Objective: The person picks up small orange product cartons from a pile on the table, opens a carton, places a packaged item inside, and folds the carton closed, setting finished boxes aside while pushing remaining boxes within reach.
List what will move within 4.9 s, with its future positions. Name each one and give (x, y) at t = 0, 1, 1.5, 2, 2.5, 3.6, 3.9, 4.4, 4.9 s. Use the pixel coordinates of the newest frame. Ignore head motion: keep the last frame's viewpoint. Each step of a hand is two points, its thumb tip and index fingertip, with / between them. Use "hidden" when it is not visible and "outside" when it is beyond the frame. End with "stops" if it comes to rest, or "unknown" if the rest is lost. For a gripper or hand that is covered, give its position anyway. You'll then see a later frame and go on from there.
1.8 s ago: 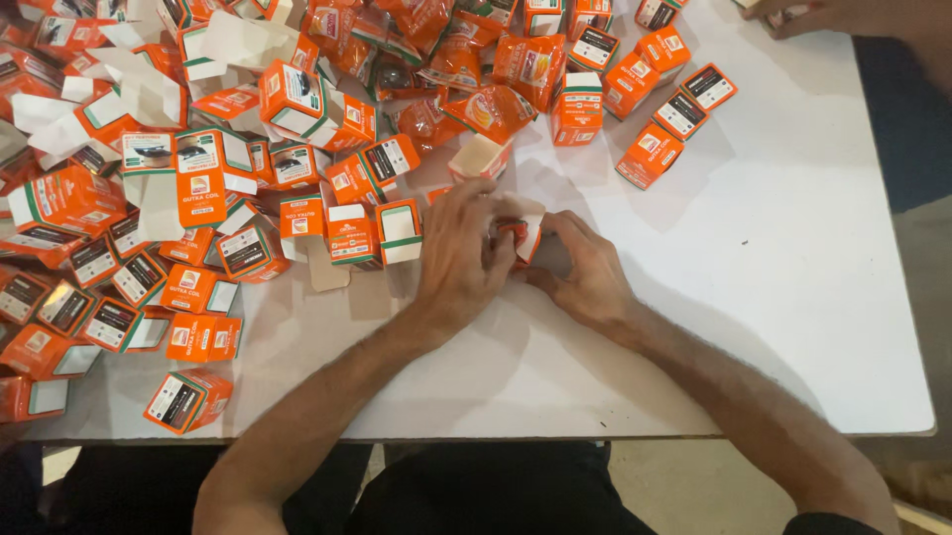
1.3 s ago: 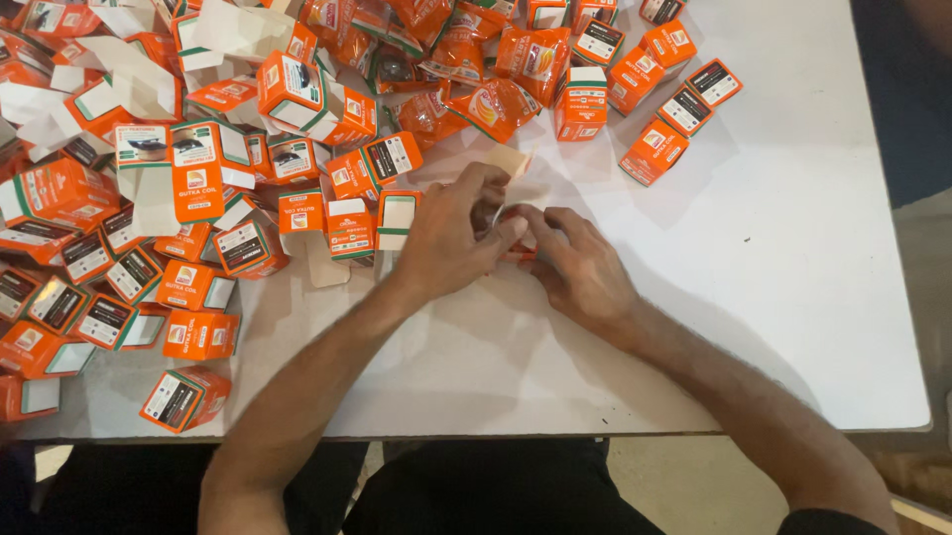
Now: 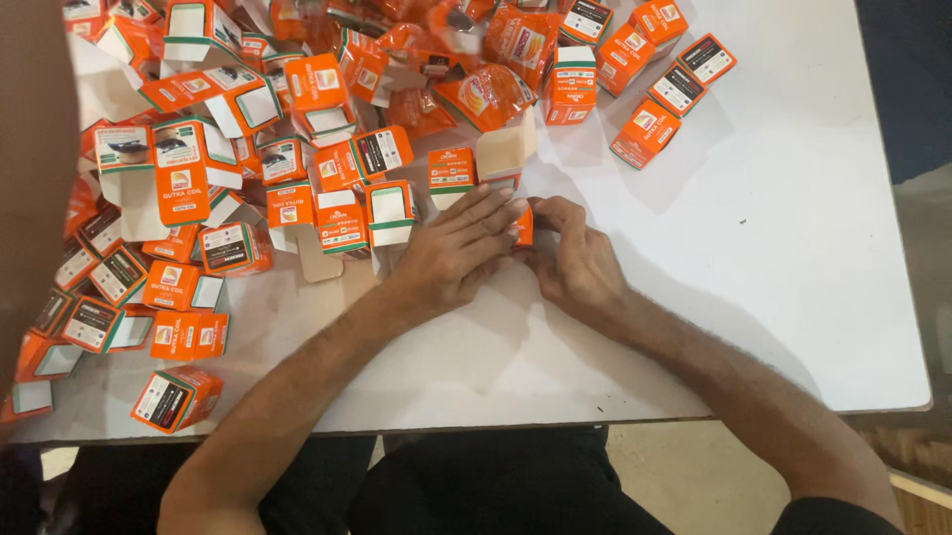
small orange carton: (518, 224) (767, 80) (767, 80) (767, 80) (767, 80) hidden hidden hidden hidden
small orange carton: (503, 155) (503, 155) (565, 191) (544, 216) (532, 213) (524, 219) (528, 219) (536, 223) (533, 226)
orange plastic packet: (488, 97) (488, 97) (478, 32) (509, 155) (526, 213) (519, 221) hidden hidden hidden
left hand: (508, 254)/(515, 235) (420, 154)/(410, 111) (525, 106)/(526, 75) (502, 183)/(504, 148) (532, 246)/(532, 216) (506, 223)/(516, 208) (531, 210)/(521, 207) (526, 255)/(534, 224) (532, 273)/(538, 242)
right hand: (525, 250)/(548, 205) (506, 216)/(570, 127) (563, 227)/(581, 177) (550, 252)/(556, 198) (540, 262)/(542, 207) (544, 254)/(533, 209) (541, 255)/(542, 227) (544, 252)/(560, 220) (545, 254)/(561, 222)

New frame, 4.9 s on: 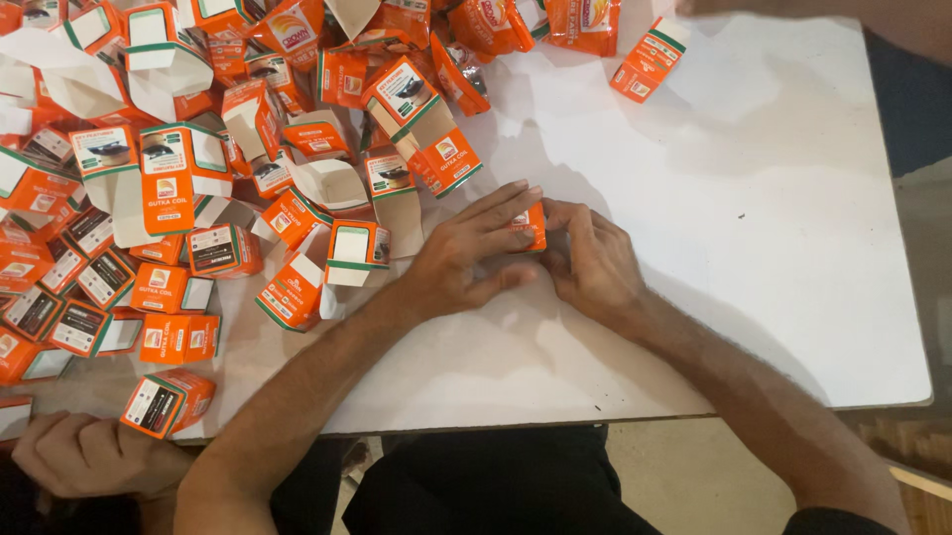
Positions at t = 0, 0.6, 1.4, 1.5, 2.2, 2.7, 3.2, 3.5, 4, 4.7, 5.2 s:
small orange carton: (528, 226) (529, 225) (707, 18) stops
small orange carton: (440, 153) (440, 153) (441, 158) (433, 154) (535, 216) (525, 216) (512, 217) (509, 215) (511, 217) (514, 221) (568, 151)
orange plastic packet: (460, 76) (460, 76) (460, 76) (460, 76) (480, 98) (522, 213) (510, 217) (503, 212) hidden hidden hidden
left hand: (528, 273)/(534, 242) (515, 260)/(524, 243) (420, 170)/(449, 108) (398, 148)/(424, 89) (486, 105)/(489, 71) (509, 245)/(524, 216) (509, 219)/(491, 178) (506, 208)/(512, 195) (510, 218)/(513, 200) (507, 246)/(509, 227) (432, 244)/(471, 203)
right hand: (541, 253)/(557, 221) (534, 255)/(545, 222) (437, 169)/(461, 108) (447, 169)/(461, 108) (537, 251)/(539, 195) (530, 258)/(527, 208) (524, 257)/(535, 199) (519, 252)/(528, 206) (518, 251)/(528, 222) (525, 249)/(539, 213) (553, 205)/(559, 159)

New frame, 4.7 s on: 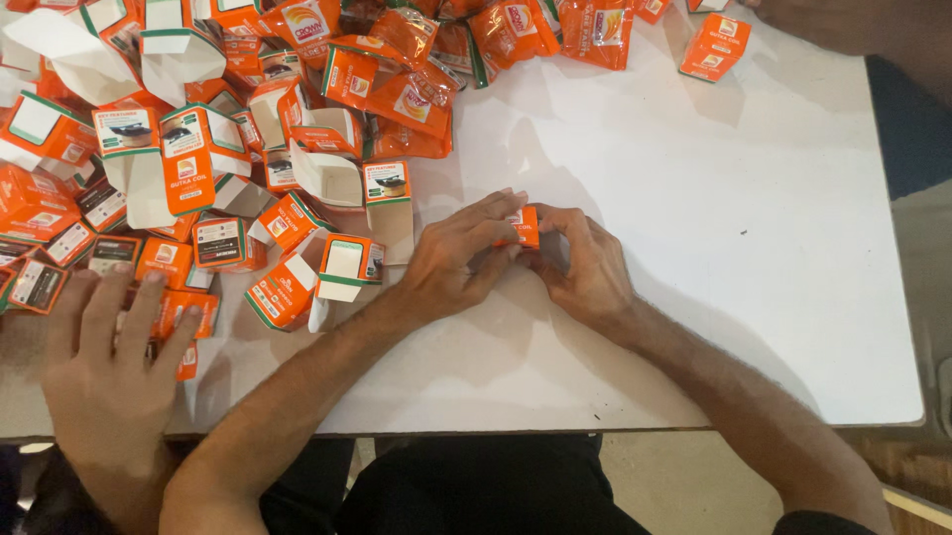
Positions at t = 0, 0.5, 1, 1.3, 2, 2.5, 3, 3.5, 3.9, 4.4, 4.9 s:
small orange carton: (521, 227) (571, 166) (712, 67) stops
small orange carton: (387, 184) (387, 184) (569, 196) (530, 215) (520, 219) (522, 211) (517, 210) (518, 212) (527, 216) (526, 217) (533, 206)
orange plastic packet: (412, 101) (412, 101) (412, 101) (415, 86) (521, 220) (521, 210) (514, 209) (512, 214) hidden hidden hidden
left hand: (511, 252)/(514, 233) (436, 247)/(477, 207) (529, 174)/(522, 170) (454, 100)/(428, 57) (522, 251)/(521, 221) (521, 232)/(520, 207) (522, 200)/(506, 169) (494, 201)/(518, 194) (507, 220)/(525, 190) (514, 238)/(519, 221) (482, 247)/(475, 234)
right hand: (527, 256)/(544, 221) (558, 214)/(566, 168) (537, 237)/(576, 160) (526, 252)/(539, 193) (531, 249)/(534, 200) (527, 251)/(534, 196) (522, 249)/(539, 190) (525, 249)/(524, 209) (529, 247)/(533, 214) (526, 245)/(549, 213) (555, 227)/(564, 208)

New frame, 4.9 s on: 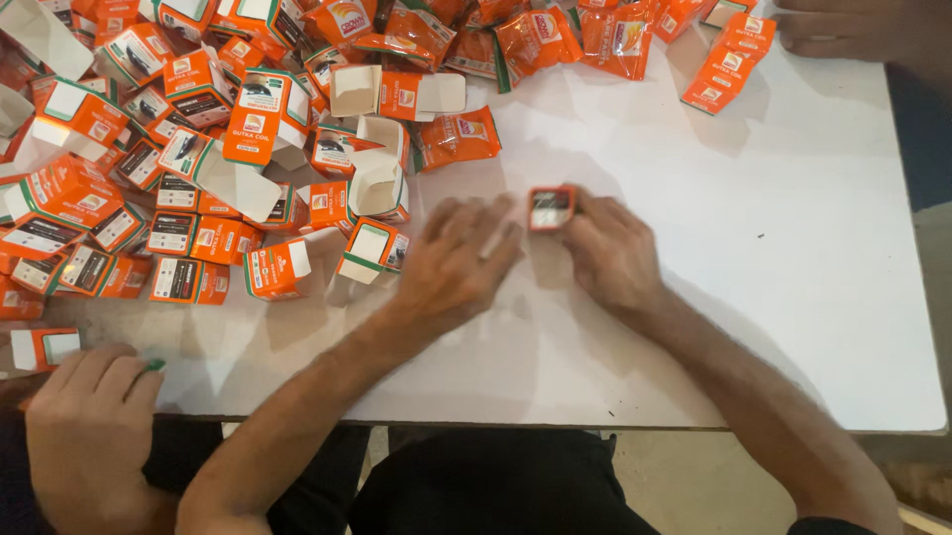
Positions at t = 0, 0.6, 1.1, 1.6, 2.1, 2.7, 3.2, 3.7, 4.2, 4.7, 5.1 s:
small orange carton: (552, 208) (695, 81) stops
small orange carton: (378, 184) (403, 157) (555, 214) (557, 222) (550, 213) (538, 212) (549, 217) (542, 218) (596, 170) (705, 136) (705, 136)
small orange carton: (381, 137) (381, 137) (381, 137) (381, 137) (381, 137) (381, 137) (381, 137) (381, 137) (381, 137) (578, 202) (565, 199)
orange plastic packet: (457, 138) (457, 138) (470, 135) (545, 225) (552, 215) (535, 212) hidden hidden hidden hidden hidden
left hand: (501, 247)/(495, 233) (439, 207)/(437, 156) (453, 172)/(478, 109) (550, 254)/(535, 242) (535, 217)/(532, 205) (520, 212)/(538, 199) (527, 216)/(545, 197) (537, 246)/(538, 226) (491, 217)/(505, 173) (536, 147)/(550, 95) (567, 90)/(573, 36)
right hand: (572, 230)/(581, 211) (521, 273)/(544, 189) (542, 254)/(555, 195) (546, 257)/(550, 207) (535, 255)/(542, 203) (549, 253)/(549, 200) (550, 254)/(560, 212) (549, 250)/(564, 211) (592, 194)/(613, 143) (574, 227)/(562, 187) (560, 234)/(570, 182)

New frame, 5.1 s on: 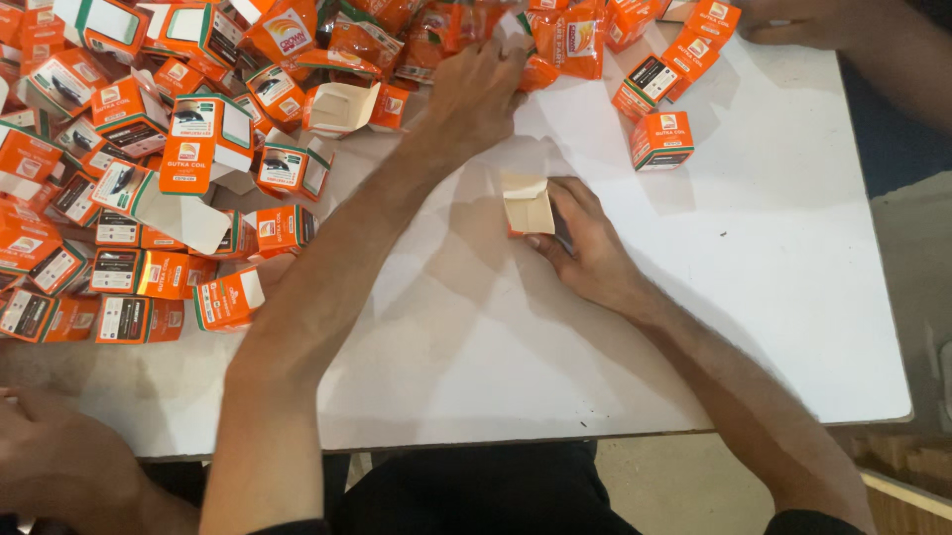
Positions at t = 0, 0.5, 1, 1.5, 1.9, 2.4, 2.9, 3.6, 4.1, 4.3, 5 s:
small orange carton: (527, 208) (508, 224) (503, 217) (503, 221) (504, 223) (509, 224) (615, 98) stops
small orange carton: (391, 107) (391, 107) (391, 107) (391, 107) (391, 107) (391, 107) (415, 111) (516, 206) (509, 211) (512, 209) (500, 200)
orange plastic packet: (498, 33) (507, 235) (503, 220) (501, 225) hidden hidden hidden hidden hidden hidden hidden
orange plastic packet: hidden (489, 72) (489, 72) (489, 72) (489, 72) (489, 72) (489, 72) (512, 99) (512, 227) (527, 213) (503, 204)
left hand: (528, 92)/(529, 37) (500, 250)/(516, 205) (490, 218)/(475, 174) (486, 211)/(505, 206) (500, 250)/(509, 212) (503, 253)/(500, 237) (412, 135)/(425, 68) (498, 100)/(521, 70) (514, 231)/(489, 217) (511, 235)/(513, 193) (494, 192)/(483, 162)
right hand: (529, 240)/(535, 187) (516, 257)/(511, 206) (507, 257)/(518, 206) (509, 256)/(508, 216) (512, 250)/(530, 210) (515, 253)/(523, 224) (565, 186)/(608, 131) (517, 240)/(537, 172) (525, 243)/(523, 189) (513, 247)/(518, 202) (503, 241)/(525, 175)

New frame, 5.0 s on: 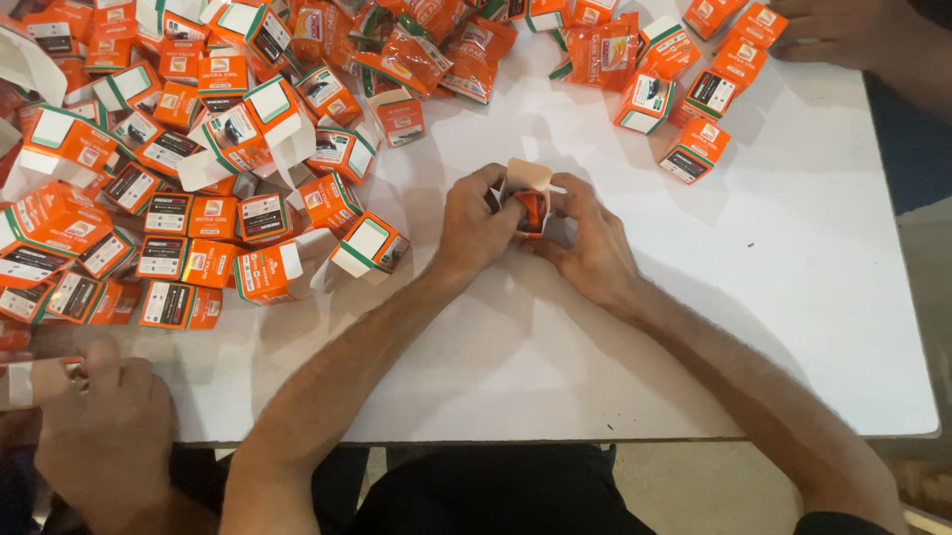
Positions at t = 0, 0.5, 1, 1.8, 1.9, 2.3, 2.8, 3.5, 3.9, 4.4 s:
small orange carton: (705, 97) (705, 97) (705, 97) (722, 87) (749, 87) (775, 79) (778, 81) hidden hidden hidden
small orange carton: (693, 150) (693, 150) (693, 150) (739, 134) (754, 122) (859, 119) (859, 119) hidden hidden hidden
small orange carton: (644, 103) (644, 103) (644, 103) (657, 86) (686, 78) hidden hidden hidden hidden hidden
small orange carton: (528, 205) (520, 206) (526, 210) (636, 136) (661, 130) (757, 125) (770, 166) (770, 166) hidden hidden
small orange carton: hidden hidden hidden hidden hidden (686, 45) (614, 149) (538, 203) (535, 207) (527, 208)
orange plastic packet: (604, 52) (604, 52) (604, 52) (604, 52) (604, 52) (604, 52) (590, 61) (542, 208) (546, 205) (530, 201)
left hand: (521, 198)/(511, 169) (504, 192)/(516, 188) (521, 233)/(525, 206) (610, 66)/(629, 16) (663, 74)/outside (664, 77)/(705, 14) (585, 97)/(603, 48) (532, 232)/(547, 202) (532, 212)/(529, 190) (524, 208)/(530, 195)
right hand: (527, 246)/(552, 182) (525, 240)/(528, 202) (528, 237)/(550, 197) (624, 157)/(655, 108) (651, 152)/(683, 104) (726, 122)/(788, 78) (612, 177)/(648, 118) (543, 247)/(538, 204) (535, 249)/(536, 196) (536, 244)/(537, 195)

